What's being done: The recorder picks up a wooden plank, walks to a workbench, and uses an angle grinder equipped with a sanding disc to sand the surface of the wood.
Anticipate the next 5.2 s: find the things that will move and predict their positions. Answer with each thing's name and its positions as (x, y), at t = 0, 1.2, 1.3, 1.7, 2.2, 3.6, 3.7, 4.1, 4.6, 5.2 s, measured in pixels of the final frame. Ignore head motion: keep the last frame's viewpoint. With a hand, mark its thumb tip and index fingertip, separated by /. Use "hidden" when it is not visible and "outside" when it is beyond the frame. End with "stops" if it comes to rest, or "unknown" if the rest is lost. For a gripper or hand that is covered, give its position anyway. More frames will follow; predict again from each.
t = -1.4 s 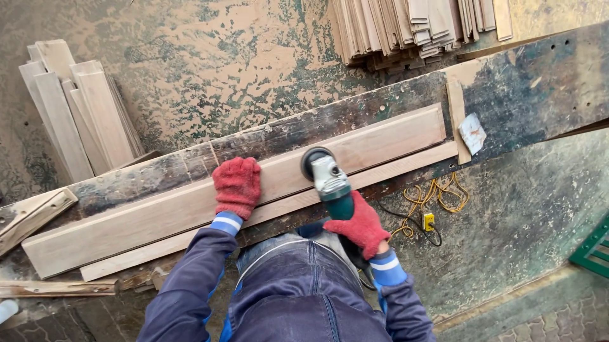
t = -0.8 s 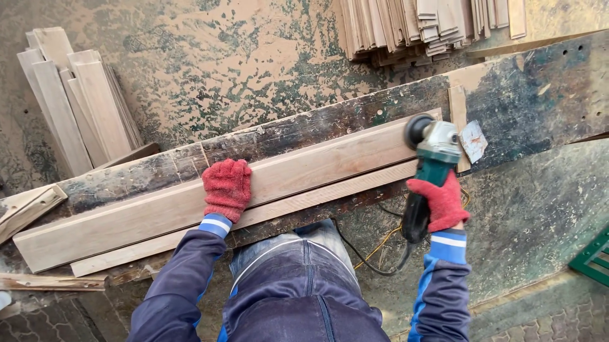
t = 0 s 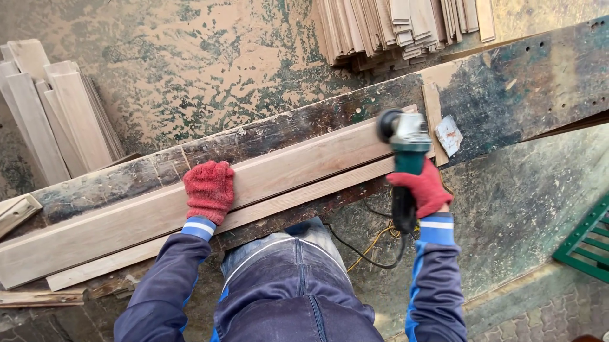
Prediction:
green and silver angle grinder: (407, 163) (413, 172) (382, 185) (397, 167) (370, 179) (320, 201) (321, 200) (398, 173) (340, 192) (311, 192)
right hand: (381, 178)/(399, 160) (387, 190)/(405, 172) (358, 207)/(378, 181) (371, 187)/(388, 166) (353, 201)/(369, 176) (310, 229)/(325, 195) (312, 228)/(327, 193) (372, 187)/(389, 172) (319, 218)/(337, 187) (295, 217)/(315, 185)

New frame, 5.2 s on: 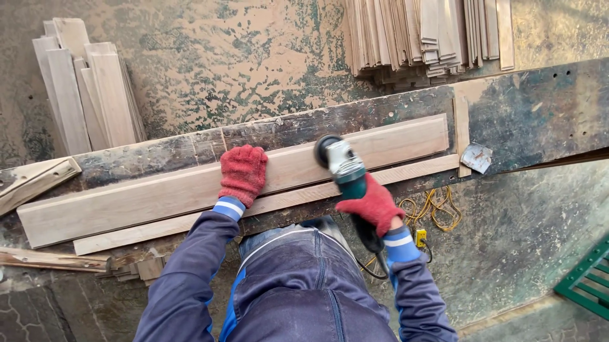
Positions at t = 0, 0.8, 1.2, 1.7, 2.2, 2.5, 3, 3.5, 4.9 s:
green and silver angle grinder: (350, 184) (373, 177) (433, 166) (358, 178) (448, 173) (384, 187) (381, 192) (328, 196) (320, 190)
left hand: (268, 156)/(260, 159) (271, 154)/(262, 157) (270, 155)/(262, 157) (273, 151)/(265, 153) (273, 151)/(265, 155) (275, 150)/(267, 155) (273, 152)/(268, 152) (261, 149)/(263, 141) (253, 141)/(261, 139)
right hand: (334, 207)/(353, 179) (353, 197)/(371, 171) (412, 178)/(427, 165) (341, 198)/(361, 170) (430, 182)/(442, 172) (363, 204)/(380, 185) (353, 206)/(373, 188) (313, 218)/(332, 190) (303, 212)/(326, 185)

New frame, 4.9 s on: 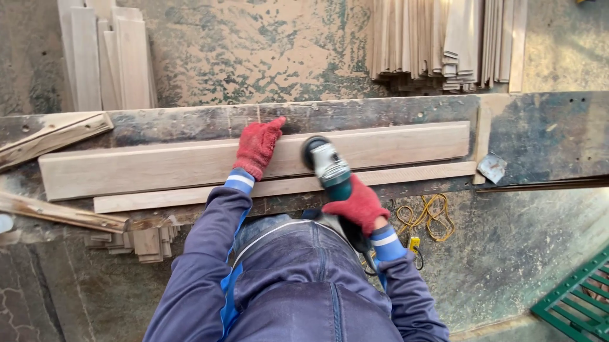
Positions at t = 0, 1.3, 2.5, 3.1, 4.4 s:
green and silver angle grinder: (337, 185) (460, 170) (386, 183) (448, 175) (380, 186)
left hand: (278, 128)/(282, 128) (295, 139)/(280, 144) (290, 136)/(279, 144) (293, 135)/(279, 146) (274, 123)/(278, 130)
right hand: (320, 205)/(342, 181) (438, 177)/(449, 166) (370, 206)/(384, 186) (427, 186)/(440, 175) (354, 200)/(372, 185)

